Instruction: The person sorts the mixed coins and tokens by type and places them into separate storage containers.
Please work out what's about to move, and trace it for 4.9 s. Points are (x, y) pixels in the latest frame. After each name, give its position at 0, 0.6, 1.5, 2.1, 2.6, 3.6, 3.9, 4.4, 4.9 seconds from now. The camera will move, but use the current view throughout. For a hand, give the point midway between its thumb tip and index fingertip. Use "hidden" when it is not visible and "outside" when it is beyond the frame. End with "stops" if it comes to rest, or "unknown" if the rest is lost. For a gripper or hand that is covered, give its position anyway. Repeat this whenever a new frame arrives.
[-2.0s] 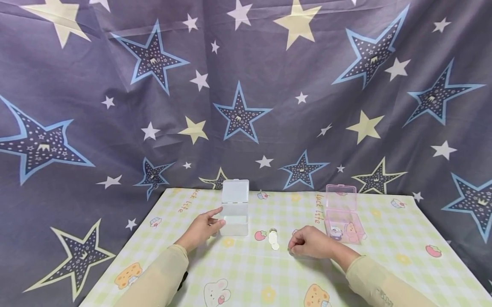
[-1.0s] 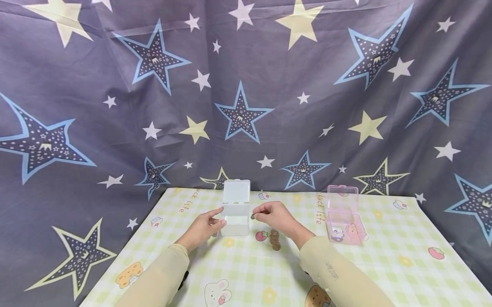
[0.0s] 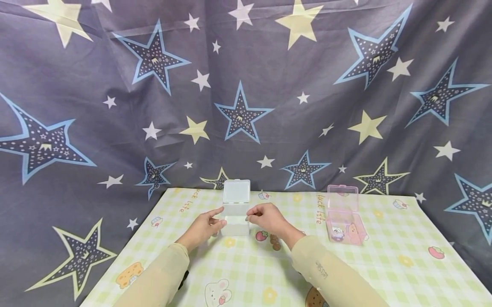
right hand: (242, 216) (242, 216) (263, 217) (272, 234) (272, 239) unknown

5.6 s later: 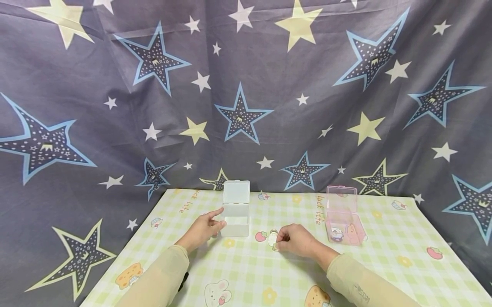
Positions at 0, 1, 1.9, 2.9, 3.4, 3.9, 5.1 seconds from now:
metal coin: (274, 247) (275, 244) (270, 219) (250, 215) (249, 219) (248, 219) hidden
right hand: (271, 245) (270, 241) (263, 215) (246, 212) (244, 215) (244, 215) (267, 237)

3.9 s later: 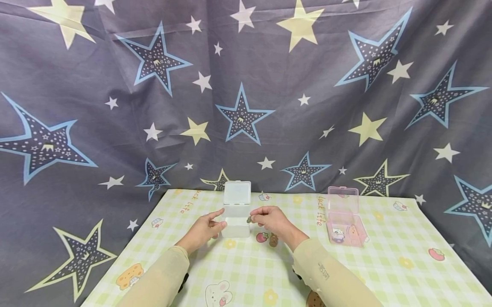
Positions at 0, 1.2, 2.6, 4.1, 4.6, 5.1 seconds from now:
metal coin: (274, 243) (274, 243) (273, 244) (283, 242) (273, 226) (253, 215)
right hand: (245, 216) (268, 238) (265, 244) (277, 241) (267, 222) (248, 213)

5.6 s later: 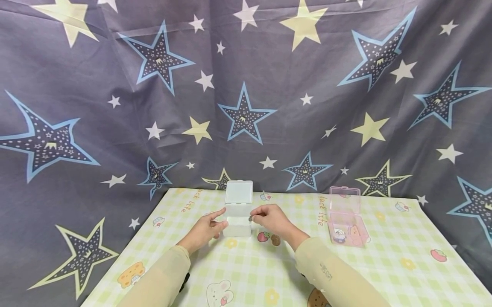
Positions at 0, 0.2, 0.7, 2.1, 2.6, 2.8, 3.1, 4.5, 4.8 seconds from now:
right hand: (245, 216) (245, 216) (245, 217) (275, 232) (267, 240) (268, 240) (269, 241) (274, 241) (271, 236)

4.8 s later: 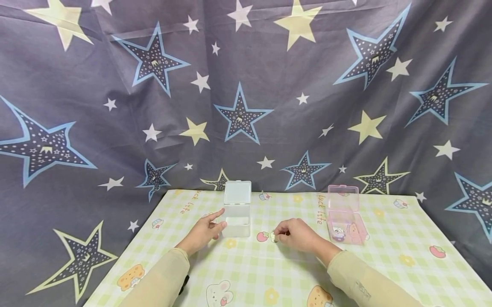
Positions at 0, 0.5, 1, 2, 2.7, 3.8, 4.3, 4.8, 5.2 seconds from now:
metal coin: (273, 238) (267, 227) (255, 216) (248, 220) (247, 220) (247, 220) hidden hidden hidden
right hand: (270, 236) (261, 225) (249, 213) (242, 217) (242, 218) (242, 218) (242, 218) (244, 219) (256, 221)

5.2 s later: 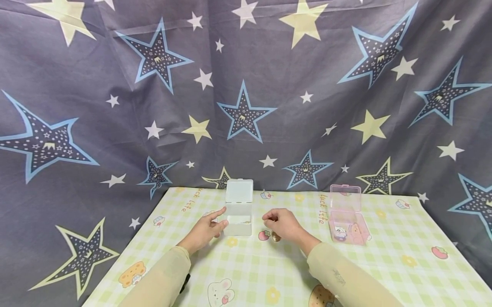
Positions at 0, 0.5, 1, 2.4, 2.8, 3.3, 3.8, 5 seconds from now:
metal coin: (277, 239) (277, 239) (277, 239) (278, 238) (282, 237) (283, 237) (283, 237) (264, 217)
right hand: (258, 220) (276, 221) (271, 233) (274, 237) (278, 234) (278, 233) (277, 233) (260, 213)

